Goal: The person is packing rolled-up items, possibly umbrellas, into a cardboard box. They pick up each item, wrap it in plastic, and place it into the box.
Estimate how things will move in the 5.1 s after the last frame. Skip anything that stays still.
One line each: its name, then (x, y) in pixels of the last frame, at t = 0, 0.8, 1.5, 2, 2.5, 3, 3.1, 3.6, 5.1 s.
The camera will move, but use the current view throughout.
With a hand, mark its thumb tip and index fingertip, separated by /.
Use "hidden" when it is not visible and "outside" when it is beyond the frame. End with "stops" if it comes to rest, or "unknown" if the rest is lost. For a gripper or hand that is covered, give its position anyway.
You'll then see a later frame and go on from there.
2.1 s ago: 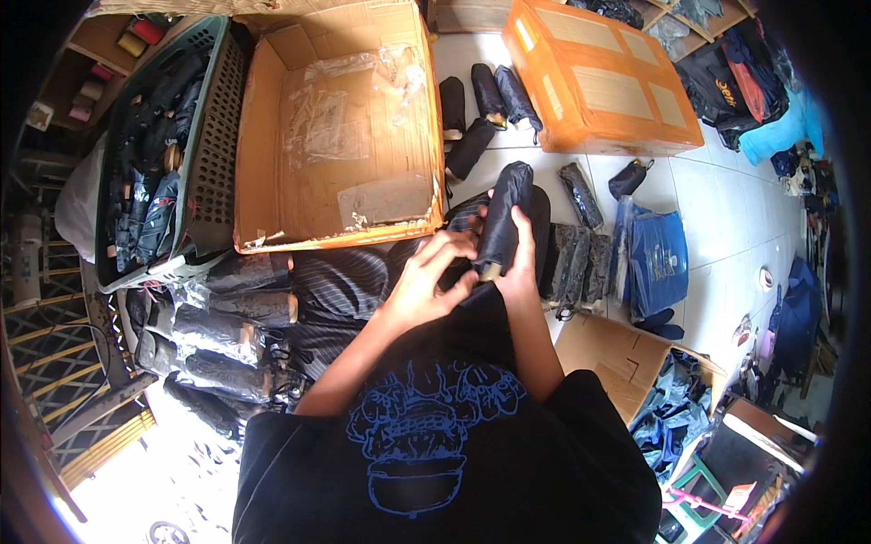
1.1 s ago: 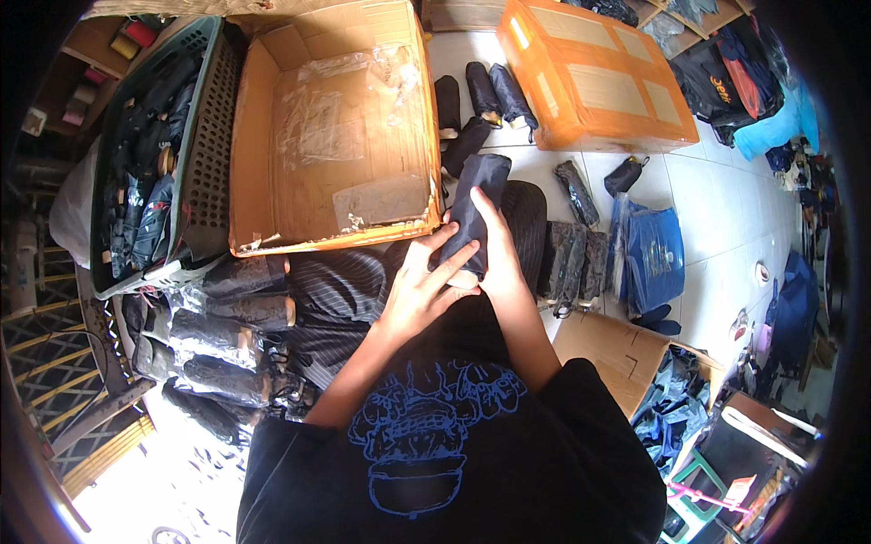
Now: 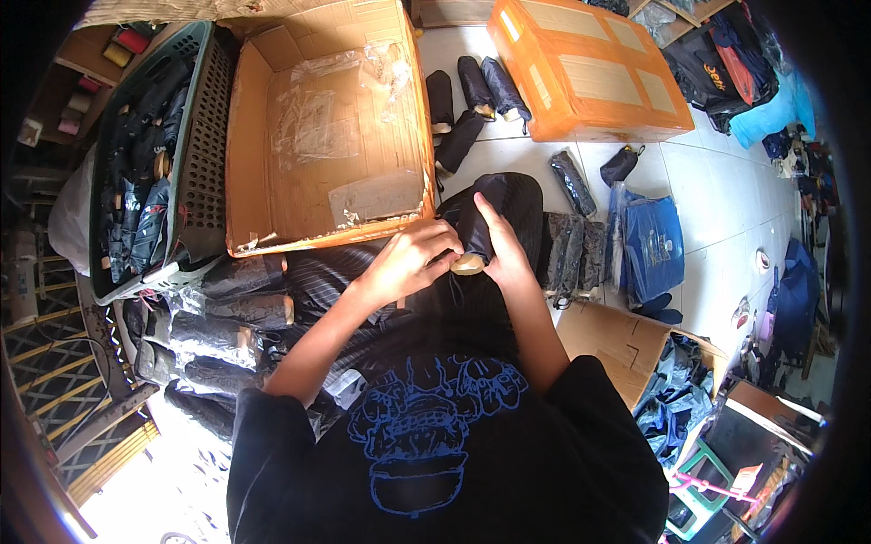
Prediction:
black folded umbrella: (479, 224) (470, 223) (467, 224) (464, 227) (465, 225) (471, 227) (470, 228) (474, 212) (505, 222)
left hand: (453, 262)/(455, 253) (451, 254)/(462, 239) (448, 254)/(452, 242) (449, 256)/(453, 246) (441, 257)/(449, 246) (444, 255)/(452, 248) (442, 258)/(449, 251) (448, 280)/(461, 250) (284, 166)/(289, 159)
right hand: (477, 198)/(471, 209) (473, 202)/(459, 211) (468, 202)/(452, 211) (460, 206)/(447, 215) (464, 202)/(458, 217) (473, 215)/(472, 217) (471, 215)/(476, 216) (464, 212)/(473, 191) (523, 228)/(484, 198)

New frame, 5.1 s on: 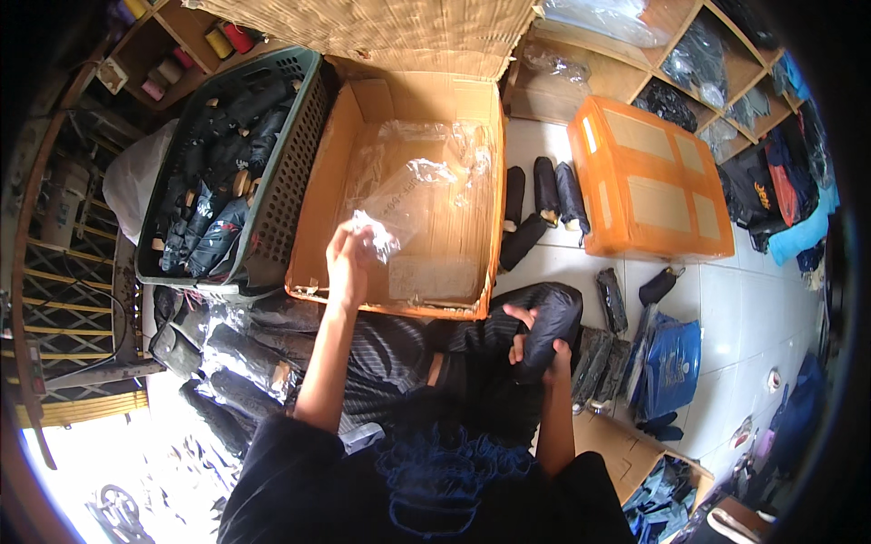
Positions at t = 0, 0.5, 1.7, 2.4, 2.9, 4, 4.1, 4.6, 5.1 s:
black folded umbrella: (546, 335) (496, 347) (494, 347) (478, 374) (480, 369) (468, 381) (466, 383) (475, 381) (468, 384)
clear plastic sleeve: (397, 207) (440, 356) (421, 365) (420, 351) (427, 327) (390, 298) (393, 303) (404, 289) (414, 289)
left hand: (360, 230)/(367, 225) (388, 332)/(412, 324) (418, 324)/(415, 319) (403, 311)/(376, 294) (423, 362)/(423, 355) (435, 360)/(433, 352) (435, 354)/(432, 347) (442, 366)/(443, 357) (428, 363)/(404, 344)
right hand: (560, 344)/(533, 308) (497, 362)/(474, 332) (503, 358)/(472, 325) (485, 382)/(460, 359) (487, 380)/(462, 356) (462, 400)/(462, 344) (459, 404)/(459, 345) (465, 389)/(472, 337) (454, 384)/(467, 337)

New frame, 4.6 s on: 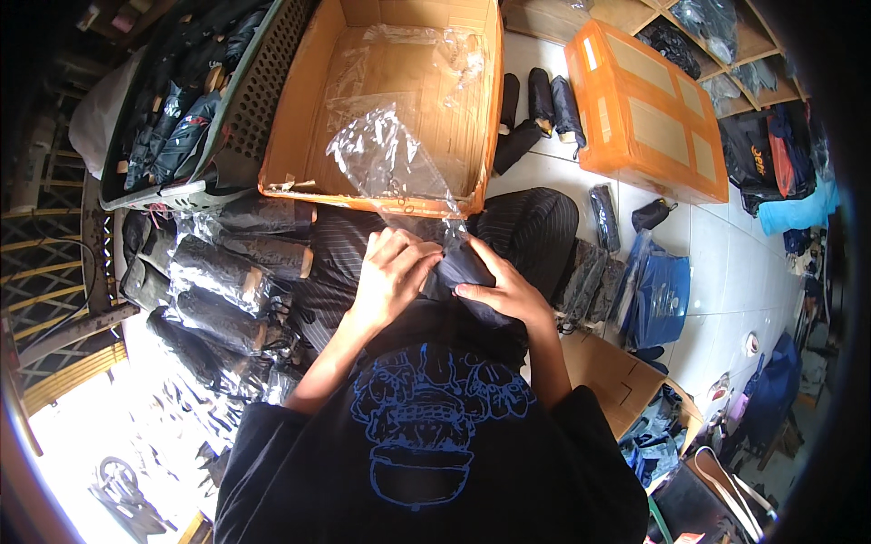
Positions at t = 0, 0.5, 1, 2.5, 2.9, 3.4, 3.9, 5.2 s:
black folded umbrella: (471, 282) (463, 283) (442, 264) (547, 226) (586, 198) (581, 203) stops
black folded umbrella: (517, 146) (517, 146) (517, 146) (517, 146) (517, 146) (517, 146) (519, 160) (563, 202)
clear plastic sleeve: (393, 173) (405, 171) (402, 193) (548, 220) (586, 195) (581, 203) stops
clear plastic sleeve: (367, 107) (367, 107) (367, 107) (367, 107) (367, 107) (367, 107) (404, 133) (448, 208)
left hand: (434, 262)/(436, 250) (419, 258)/(392, 236) (434, 239)/(433, 234) (502, 284)/(500, 240) (470, 259)/(475, 243) (382, 136)/(381, 124) (385, 123)/(386, 115) (436, 200)/(425, 205)
right hand: (458, 291)/(465, 235) (448, 284)/(460, 233) (450, 272)/(453, 232) (537, 235)/(535, 229) (581, 211)/(593, 203) (538, 162)/(546, 161) (513, 156)/(524, 164) (555, 203)/(515, 159)

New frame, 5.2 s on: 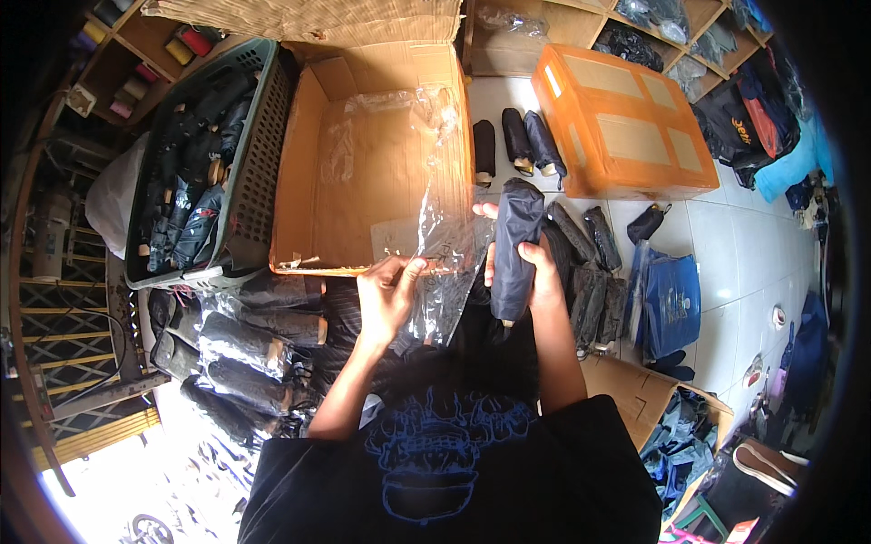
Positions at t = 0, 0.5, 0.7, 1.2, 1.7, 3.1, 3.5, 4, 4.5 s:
black folded umbrella: (514, 250) (506, 270) (479, 306) (487, 294) (497, 310) (472, 332) (466, 320) (465, 318) (440, 327)
clear plastic sleeve: (438, 265) (421, 267) (424, 243) (434, 280) (433, 272) (415, 229) (410, 257) (388, 242) (373, 238)
left hand: (423, 261)/(416, 267) (402, 264)/(397, 268) (407, 261)/(395, 267) (440, 305)/(427, 276) (437, 309)/(432, 283) (433, 310)/(442, 295) (442, 319)/(448, 312) (434, 318)/(429, 315) (412, 290)/(418, 289)
right hand: (525, 246)/(488, 209) (518, 270)/(475, 236) (490, 309)/(455, 282) (496, 291)/(465, 268) (505, 309)/(474, 285) (462, 324)/(474, 284) (457, 320)/(475, 278) (450, 324)/(469, 282) (428, 334)/(448, 275)

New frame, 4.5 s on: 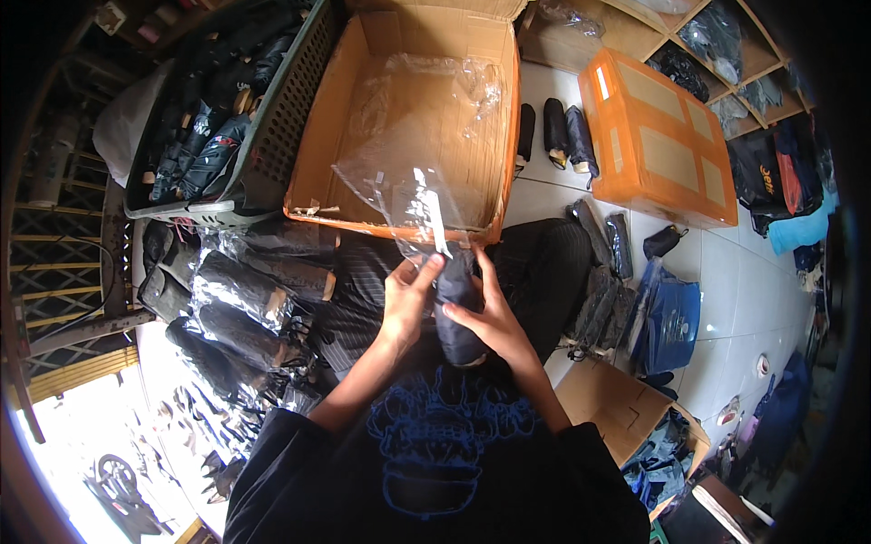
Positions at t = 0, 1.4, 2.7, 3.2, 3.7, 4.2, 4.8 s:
black folded umbrella: (457, 302) (461, 237) (589, 231) stops
black folded umbrella: (663, 241) (663, 241) (663, 241) (646, 244) (669, 232) (543, 245) (536, 241)
clear plastic sleeve: (404, 197) (458, 231) (589, 231) stops
left hand: (436, 258)/(440, 259) (474, 289)/(468, 276) (482, 292)/(484, 284) (493, 293)/(494, 284) (521, 297)/(526, 283) (510, 243)/(503, 209) (505, 309)/(514, 266)
right hand: (447, 307)/(475, 250) (452, 301)/(488, 268) (642, 239)/(645, 223) (632, 230)/(651, 236) (673, 242)/(680, 233) (624, 260)/(549, 227) (547, 218)/(523, 218)

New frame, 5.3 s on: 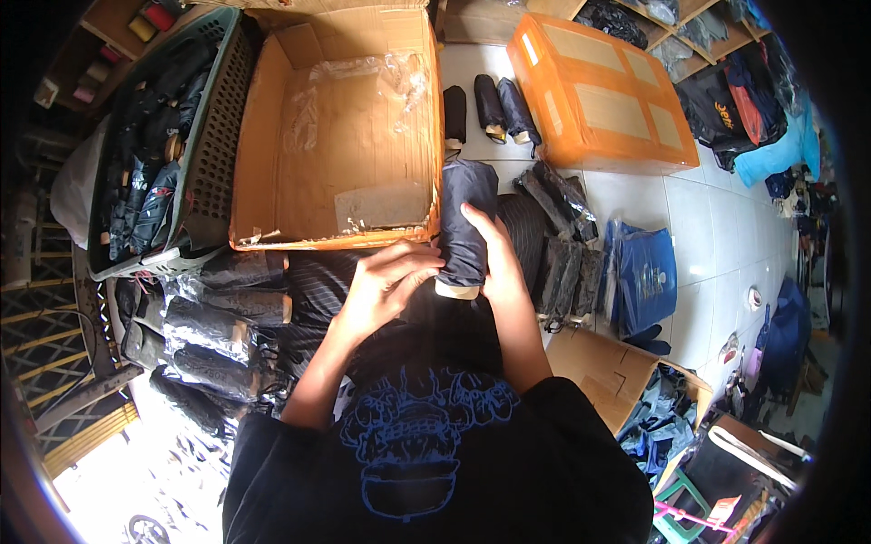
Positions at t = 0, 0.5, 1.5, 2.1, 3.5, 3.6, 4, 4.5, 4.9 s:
black folded umbrella: (465, 227) (454, 231) (441, 221) (436, 215) (436, 184) (438, 190) (441, 202) (474, 260) (462, 270)
left hand: (436, 275)/(443, 263) (429, 284)/(432, 278) (420, 263)/(422, 249) (423, 250)/(424, 234) (411, 230)/(415, 214) (415, 233)/(420, 216) (419, 237)/(418, 221) (461, 289)/(459, 275) (446, 297)/(442, 285)
right hand: (463, 210)/(457, 203) (447, 204)/(447, 201) (432, 264)/(454, 194) (425, 245)/(447, 187) (420, 240)/(454, 190) (425, 238)/(456, 191) (430, 240)/(459, 202) (471, 291)/(497, 260) (453, 298)/(476, 270)

